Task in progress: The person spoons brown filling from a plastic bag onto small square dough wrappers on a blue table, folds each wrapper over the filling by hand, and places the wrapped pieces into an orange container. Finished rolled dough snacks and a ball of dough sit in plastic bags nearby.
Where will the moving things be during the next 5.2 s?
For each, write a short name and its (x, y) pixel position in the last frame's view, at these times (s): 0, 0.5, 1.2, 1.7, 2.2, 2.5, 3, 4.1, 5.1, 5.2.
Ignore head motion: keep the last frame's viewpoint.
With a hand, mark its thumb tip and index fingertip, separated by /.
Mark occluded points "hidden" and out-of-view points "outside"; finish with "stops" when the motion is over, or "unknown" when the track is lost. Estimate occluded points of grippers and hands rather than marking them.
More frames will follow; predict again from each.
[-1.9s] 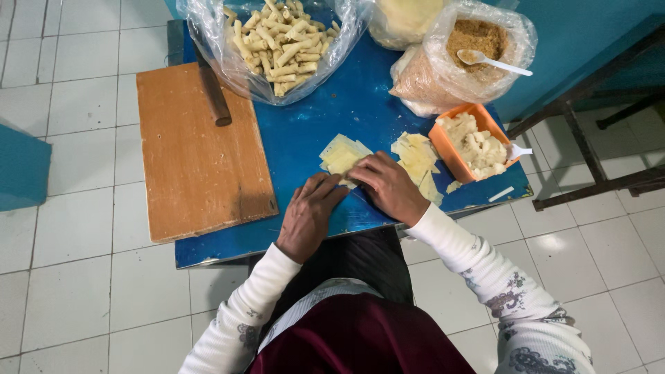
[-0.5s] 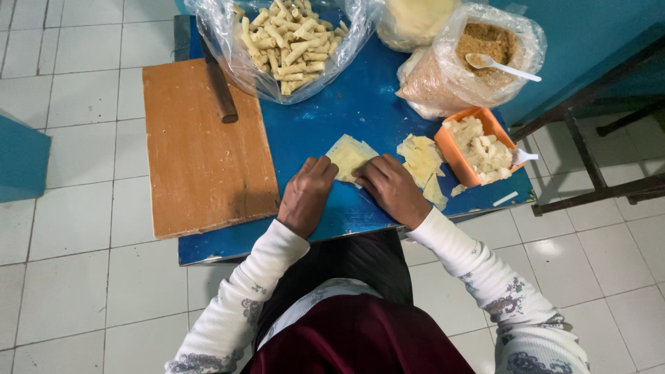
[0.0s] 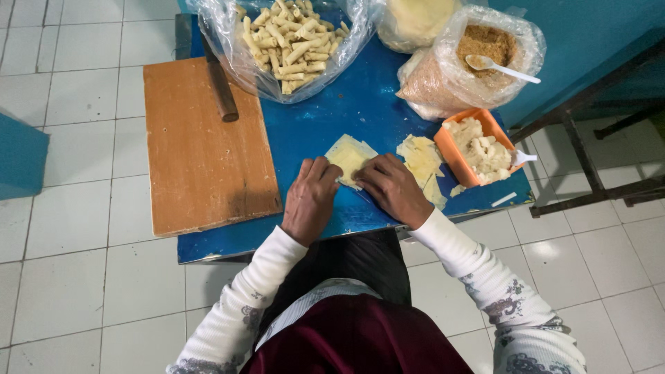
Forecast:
left hand: (334, 185)/(335, 175) (337, 184)/(331, 181) (351, 184)/(354, 169) (340, 189)/(336, 185) (334, 188)/(337, 181) (336, 188)/(335, 178) (348, 176)/(350, 173) (351, 178)/(349, 172) (343, 214)/(353, 195) (344, 214)/(354, 199)
right hand: (358, 183)/(358, 175) (357, 182)/(360, 173) (360, 176)/(364, 171) (357, 177)/(360, 174) (356, 176)/(362, 172) (358, 184)/(359, 176) (360, 186)/(360, 177) (363, 179)/(361, 170) (376, 184)/(362, 154) (373, 182)/(361, 148)

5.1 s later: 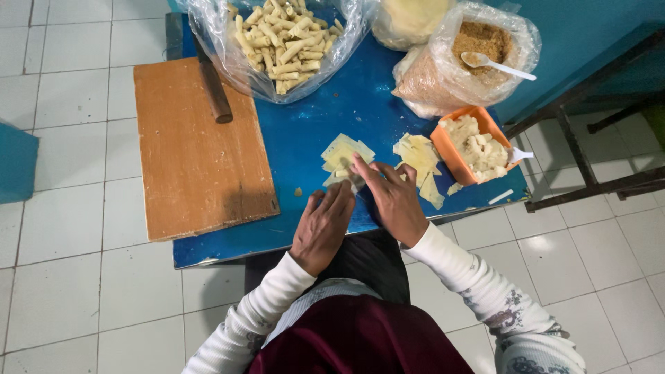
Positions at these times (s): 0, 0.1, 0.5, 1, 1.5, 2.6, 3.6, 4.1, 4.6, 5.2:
white plastic filling spoon: (497, 65) (497, 65) (497, 65) (497, 65) (497, 65) (493, 75) (353, 196) (362, 197) (516, 66) (508, 70)
small square dough wrapper: (351, 169) (349, 168) (349, 163) (358, 148) hidden hidden hidden hidden hidden hidden
small square dough wrapper: (343, 182) (343, 182) (344, 180) (357, 182) (355, 183) (357, 179) (339, 199) stops
left hand: (340, 214)/(351, 194) (342, 214)/(351, 198) (354, 215)/(358, 187) (354, 211)/(358, 187) (340, 192)/(328, 182) (343, 178)/(335, 164) (322, 205)/(309, 183) (324, 203)/(316, 181) (331, 207)/(322, 186) (322, 210)/(310, 184)
right hand: (373, 183)/(358, 153) (370, 181)/(358, 147) (355, 169)/(355, 126) (351, 137)/(347, 100) (429, 26)/outside (503, 75)/(505, 69) (376, 197)/(375, 192) (385, 197)/(382, 191) (531, 78)/(531, 71) (524, 73)/(526, 69)

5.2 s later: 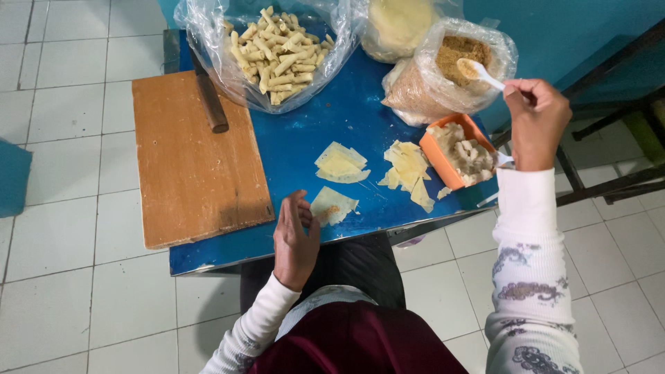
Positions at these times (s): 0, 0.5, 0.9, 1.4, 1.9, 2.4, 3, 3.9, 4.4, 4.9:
white plastic filling spoon: (490, 80) (352, 195) (350, 204) (385, 166) (462, 84) stops
left hand: (317, 218)/(304, 191) (314, 218)/(304, 192) (316, 217)/(306, 191) (318, 214)/(313, 187) (324, 217)/(318, 195) (336, 226)/(323, 197) (340, 229)/(328, 201) (329, 210)/(326, 209) (330, 210)/(325, 206) (325, 203)/(323, 202)
right hand: (506, 83)/(508, 79) (369, 193)/(366, 189) (370, 201)/(369, 197) (410, 172)/(410, 170) (415, 148)/(409, 142) (356, 209)/(350, 201) (349, 214)/(342, 205) (342, 213)/(338, 202) (336, 212)/(339, 206) (339, 208)/(337, 200)

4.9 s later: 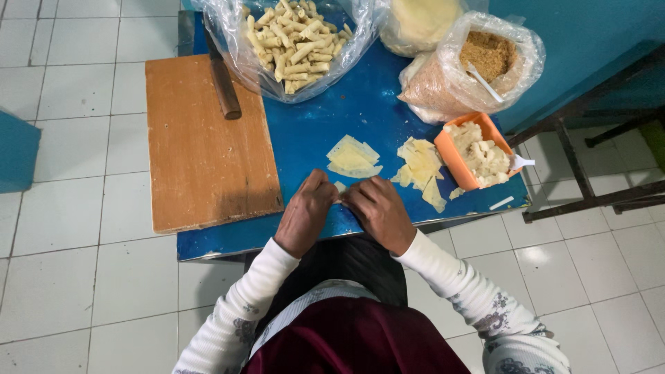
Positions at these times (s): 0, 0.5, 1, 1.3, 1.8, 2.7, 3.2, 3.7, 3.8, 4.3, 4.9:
white plastic filling spoon: (483, 82) (483, 82) (483, 82) (483, 82) (483, 82) (482, 86) (480, 79) (485, 94) (455, 115) (373, 170) (368, 173)
small square dough wrapper: (339, 193) (336, 186) (331, 187) (327, 183) hidden hidden hidden hidden hidden hidden hidden
left hand: (333, 197)/(332, 196) (326, 195)/(323, 180) (319, 202)/(319, 187) (318, 202)/(319, 185) (317, 202)/(316, 190) (333, 175)/(323, 160) (335, 166)/(327, 161) (331, 167)/(324, 161) (330, 165)/(324, 161) (337, 161)/(333, 161) (339, 163)/(338, 151)
right hand: (347, 203)/(345, 194) (353, 186)/(331, 164) (351, 186)/(331, 161) (342, 190)/(322, 167) (276, 56)/(253, 35) (494, 99)/(502, 94) (491, 85)/(491, 79) (508, 117)/(506, 109) (481, 136)/(477, 129) (403, 183)/(400, 175) (407, 196)/(400, 187)

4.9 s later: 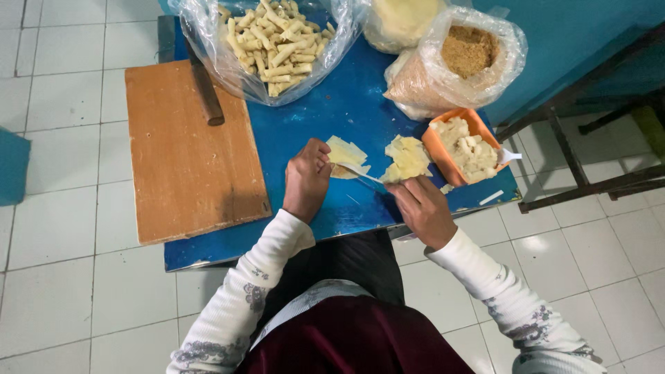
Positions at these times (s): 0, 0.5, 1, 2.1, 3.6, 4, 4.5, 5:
white plastic filling spoon: (359, 172) (490, 52) (469, 74) stops
small square dough wrapper: (346, 159) (346, 159) (344, 159) (341, 155) (337, 159) (341, 155) (332, 121) hidden
left hand: (329, 164)/(327, 151) (327, 165)/(325, 149) (327, 165)/(324, 149) (338, 159)/(337, 159) (327, 152)/(329, 149) (326, 181)/(334, 162) stops
right hand: (399, 194)/(390, 185) (496, 77)/(502, 65) (364, 171)/(369, 163) (348, 159)/(349, 155) (347, 163)/(343, 155) (349, 148)/(332, 122) (315, 105)/(301, 73) (490, 42)/(480, 37)

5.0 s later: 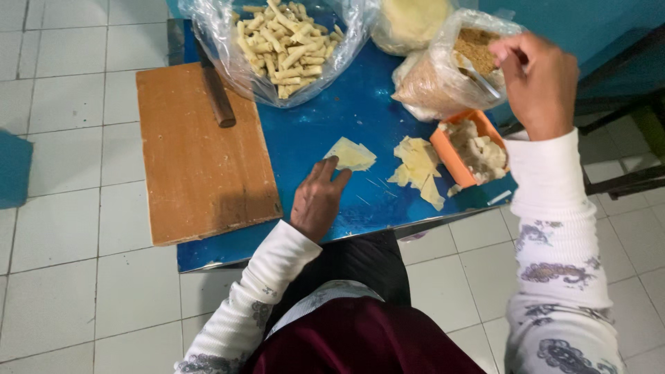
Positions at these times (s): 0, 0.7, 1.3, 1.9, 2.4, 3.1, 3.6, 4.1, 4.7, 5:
white plastic filling spoon: (480, 80) (484, 83) (454, 108) (367, 159) (372, 155) (500, 66) (475, 79) stops
left hand: (337, 180)/(345, 167) (336, 161)/(327, 153) (332, 161)/(327, 148) (332, 163)/(329, 145) (334, 156)/(333, 141) (335, 156)/(335, 139) (336, 157)/(336, 141) (337, 157)/(337, 139) (339, 156)/(341, 137) (352, 172)/(347, 149)
right hand: (497, 45)/(488, 40) (498, 86)/(497, 81) (475, 120)/(468, 112) (391, 160)/(389, 157) (391, 154)/(389, 153) (519, 80)/(512, 73) (375, 166)/(375, 156) (369, 162)/(373, 155) (364, 164)/(359, 147) (357, 164)/(357, 158)

